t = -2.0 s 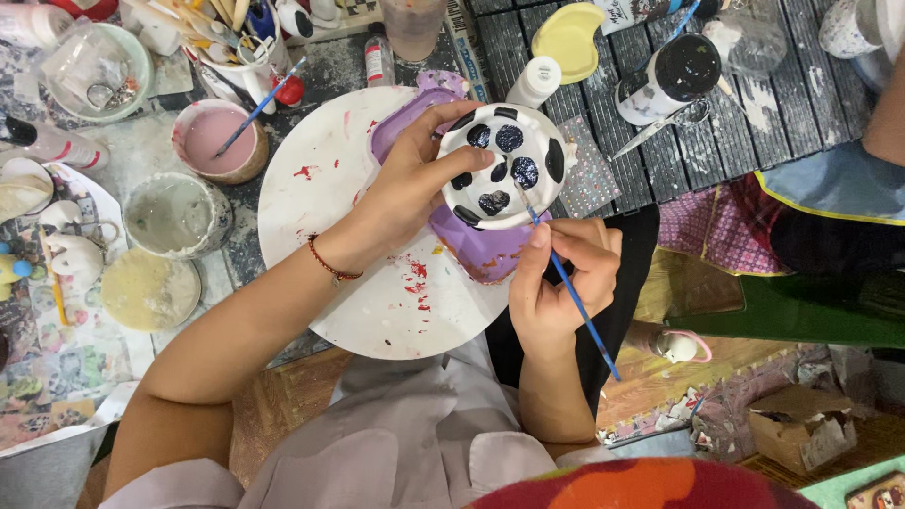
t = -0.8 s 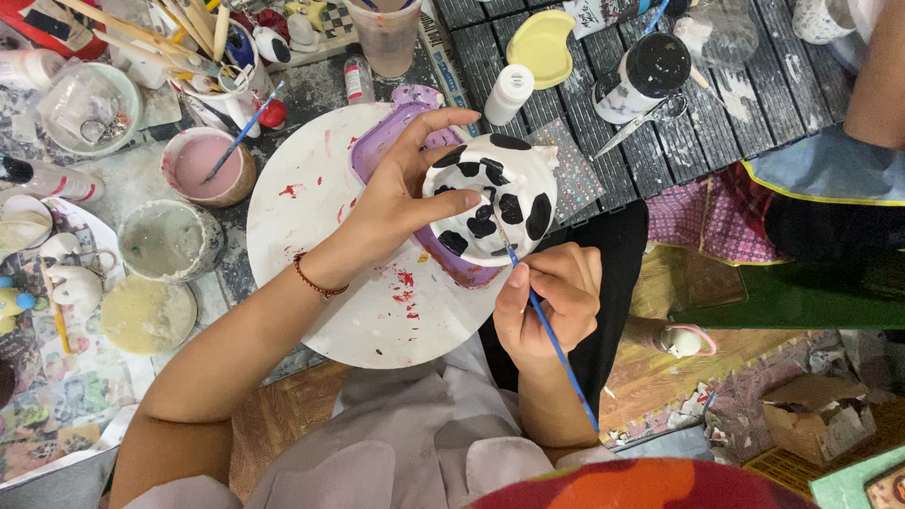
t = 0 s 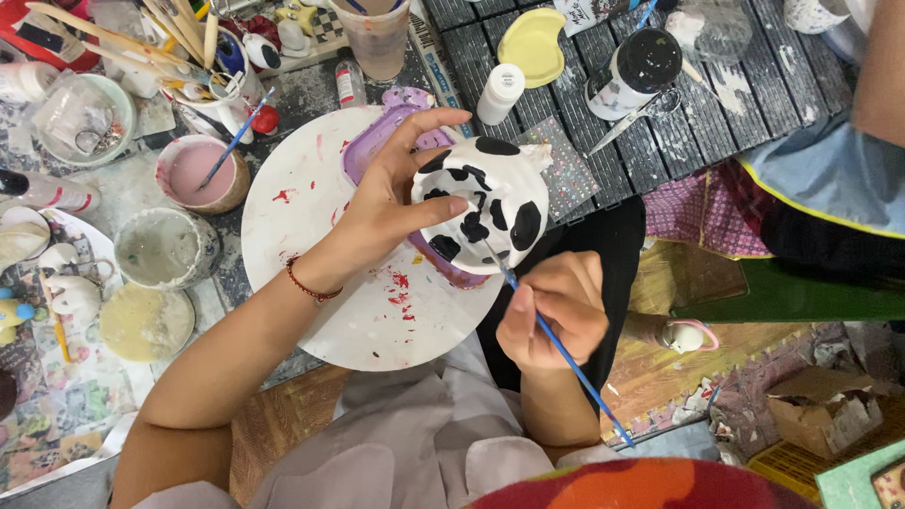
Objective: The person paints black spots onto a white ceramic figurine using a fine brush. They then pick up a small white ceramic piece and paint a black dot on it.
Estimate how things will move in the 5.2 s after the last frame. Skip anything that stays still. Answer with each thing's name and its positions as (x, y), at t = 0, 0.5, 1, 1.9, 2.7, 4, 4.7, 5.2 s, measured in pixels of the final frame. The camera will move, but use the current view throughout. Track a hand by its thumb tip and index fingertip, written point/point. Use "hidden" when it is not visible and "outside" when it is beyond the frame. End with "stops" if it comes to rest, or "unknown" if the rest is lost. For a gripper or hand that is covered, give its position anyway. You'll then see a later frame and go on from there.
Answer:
white ceramic figurine with black spots: (481, 202) (470, 168) (467, 164) (451, 148) (425, 122) (443, 128) (456, 128) (473, 130)
fine blue paintbrush: (559, 344) (626, 341) (645, 335) (526, 311) (475, 235) stops
left hand: (466, 211)/(465, 118) (452, 167)/(438, 103) (396, 122)/(432, 103) (357, 107)/(419, 100) (314, 87)/(379, 75) (329, 95)/(394, 90) (344, 100)/(404, 94) (352, 109)/(412, 98)
right hand: (518, 281)/(541, 298) (629, 309)/(648, 314) (662, 302)/(674, 305) (504, 268)/(508, 264) (545, 257)/(568, 195) (546, 196)/(544, 132) (557, 189)/(544, 148) (571, 174)/(546, 144)

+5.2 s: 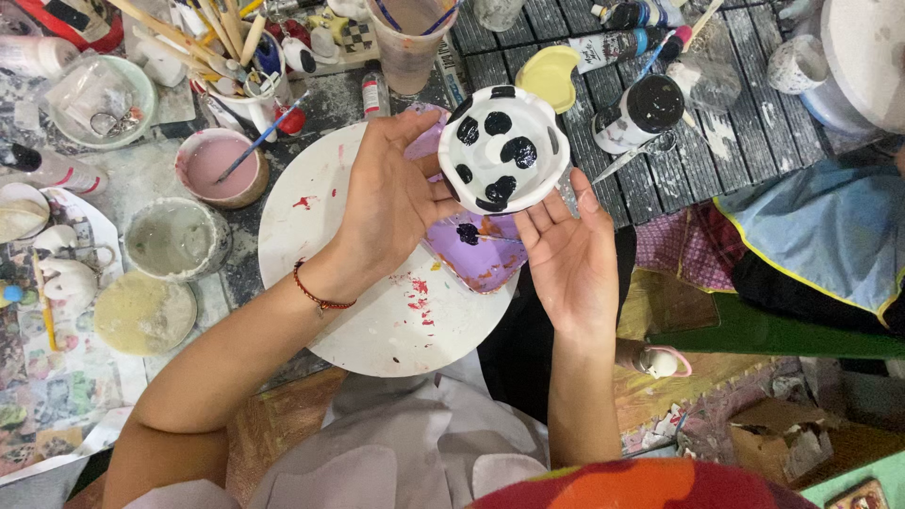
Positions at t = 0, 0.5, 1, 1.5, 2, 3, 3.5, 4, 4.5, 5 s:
white ceramic figurine with black spots: (503, 148) (514, 164) (506, 171) (496, 177) (510, 140) (601, 14) (580, 22) (547, 52) (532, 52) (513, 80)
small white bottle: (521, 124) (521, 124) (521, 124) (521, 124) (521, 124) (521, 124) (521, 124) (521, 124) (532, 141) (582, 165)
left hand: (398, 119)/(446, 115) (458, 161)/(445, 118) (473, 182)/(443, 120) (480, 185)/(446, 118) (492, 148)/(459, 95) outside (553, 19)/(551, 16) (533, 42)/(527, 46) (516, 38)/(517, 37) (510, 65)/(504, 67)
right hand: (592, 196)/(567, 167) (550, 207)/(561, 167) (549, 207)/(566, 172) (530, 224)/(572, 173) (640, 222)/(657, 172) (653, 175)/(671, 152) (631, 149)/(634, 121) (576, 149)/(578, 147) (529, 160)/(541, 118) (597, 115)/(602, 91)

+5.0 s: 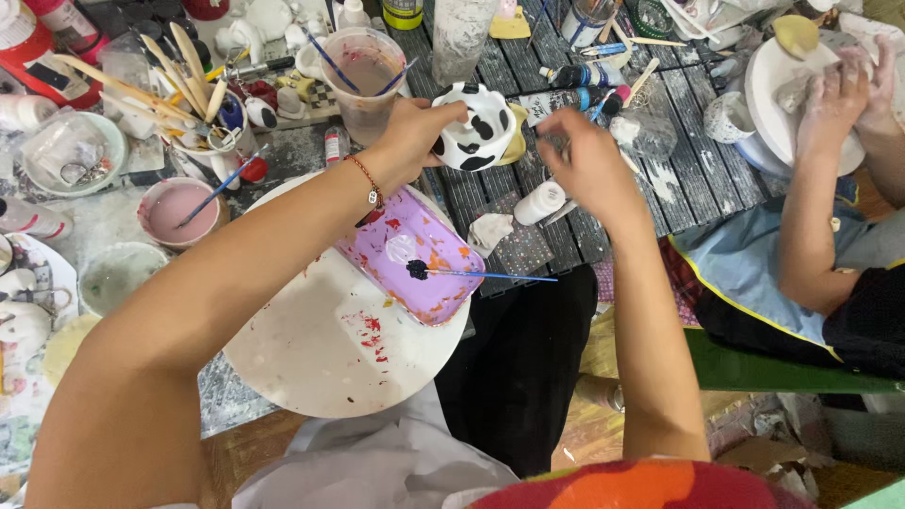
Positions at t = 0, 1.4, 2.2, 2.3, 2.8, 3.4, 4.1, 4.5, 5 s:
white ceramic figurine with black spots: (472, 126) (491, 120) (473, 116) stops
yellow ceramic basket: (515, 134) (557, 67) (555, 83) (546, 86) (488, 106) (308, 212) outside outside outside
left hand: (464, 112)/(461, 114) (489, 104)/(439, 97) (471, 71)/(408, 83) (468, 69)/(408, 86) (453, 74)/(402, 100) (406, 169)/(391, 119) (270, 312)/(250, 271) (270, 314)/(249, 276) (253, 327)/(228, 299)
right hand: (545, 153)/(548, 133) (583, 59)/(582, 44) (581, 80)/(578, 65) (576, 82)/(575, 68) (555, 98)/(553, 79) (490, 148)/(491, 136) (287, 278)/(282, 262) (293, 276)/(287, 260) (287, 309)/(252, 274)

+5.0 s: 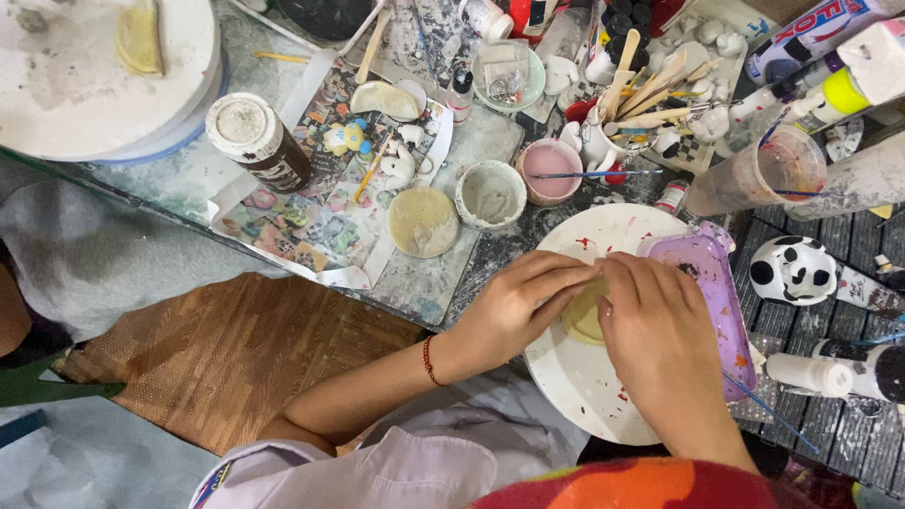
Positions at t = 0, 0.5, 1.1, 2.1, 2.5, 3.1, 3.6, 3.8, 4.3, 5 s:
yellow ceramic basket: (585, 311) (607, 288) (612, 290) stops
white ceramic keychain figurine: (397, 165) (397, 165) (397, 165) (397, 165) (397, 165) (397, 165) (414, 159) (420, 157) (436, 151) (549, 230)
left hand: (575, 300)/(590, 271) (584, 319)/(589, 302) (575, 334)/(581, 320) (560, 319)/(569, 306) (541, 288)/(543, 270) (474, 229)/(471, 202) (421, 168)/(417, 139) (411, 163)/(415, 140) (439, 183)/(428, 108) (546, 276)/(551, 212)
right hand: (601, 307)/(607, 265) (583, 322)/(596, 289) (590, 325)/(601, 311) (575, 316)/(585, 304) (557, 287)/(562, 268) (495, 223)/(494, 209) (447, 143)/(439, 119) (430, 128)/(416, 106) (446, 132)/(440, 106) (541, 225)/(537, 210)

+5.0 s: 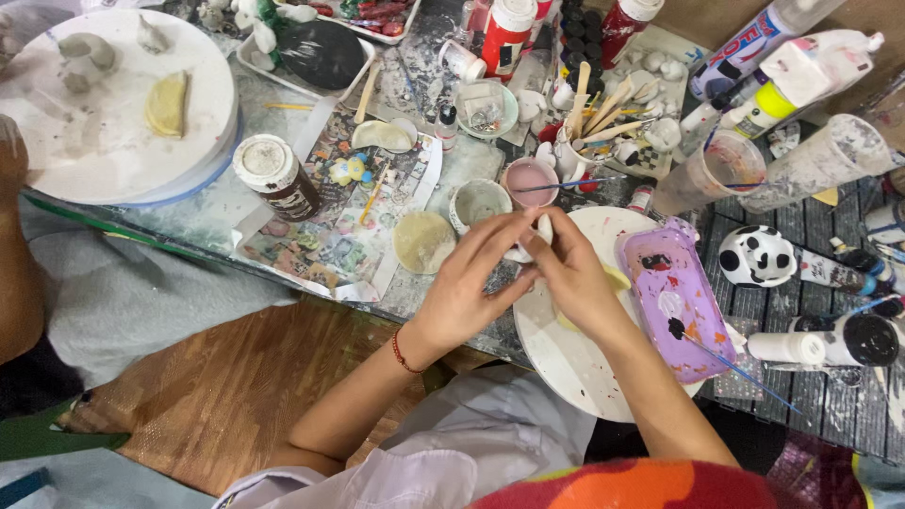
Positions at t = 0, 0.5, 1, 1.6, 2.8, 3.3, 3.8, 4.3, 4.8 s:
white ceramic keychain figurine: (532, 239) (504, 227) (565, 228) (577, 225) (581, 223) (588, 224) stops
tiny white ceramic piece: hidden hidden (418, 191) (565, 274) (613, 325) (617, 317) (698, 364) (729, 365) (743, 347)
left hand: (532, 278)/(527, 218) (408, 191)/(407, 172) (426, 191)/(427, 146) (557, 271)/(565, 219) (596, 335)/(613, 263) (606, 320)/(625, 257) (680, 366)/(718, 310) (713, 369)/(755, 358) (727, 356)/(769, 345)
right hand: (524, 235)/(520, 223) (496, 223)/(489, 219) (549, 240)/(553, 222) (563, 234)/(571, 218) (585, 229)/(599, 207) (658, 283)/(662, 260) (676, 369)/(714, 357) (707, 380)/(760, 374) (734, 394)/(781, 381)

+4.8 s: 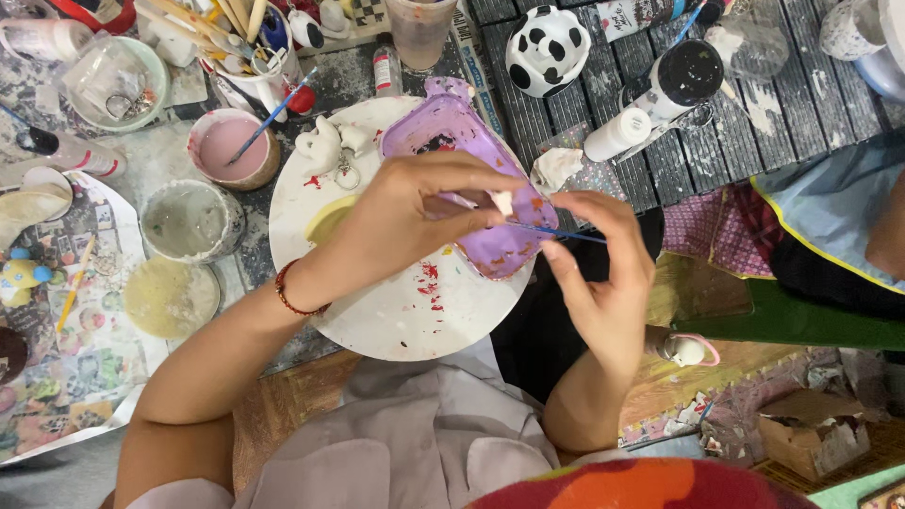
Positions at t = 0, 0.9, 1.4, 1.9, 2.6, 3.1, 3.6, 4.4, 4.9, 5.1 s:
fine blue paintbrush: (566, 235) (556, 234) (572, 238) (621, 229) (617, 220) outside (506, 94) (564, 245) (561, 259) (558, 261)
tiny white ceramic piece: (502, 202) (478, 210) (473, 191) (475, 185) (489, 226) (388, 117) (401, 104) (445, 243) stops
left hand: (495, 221)/(523, 183) (474, 224)/(489, 200) (467, 212)/(485, 175) (475, 204)/(487, 173) (481, 248)/(497, 217) (386, 137)/(389, 106) (410, 127)/(404, 97) (445, 265)/(442, 238) stops
right hand: (540, 242)/(567, 204) (586, 234)/(598, 217) (593, 247)/(616, 227) (652, 236)/(679, 220) (610, 213)/(611, 213) outside unknown

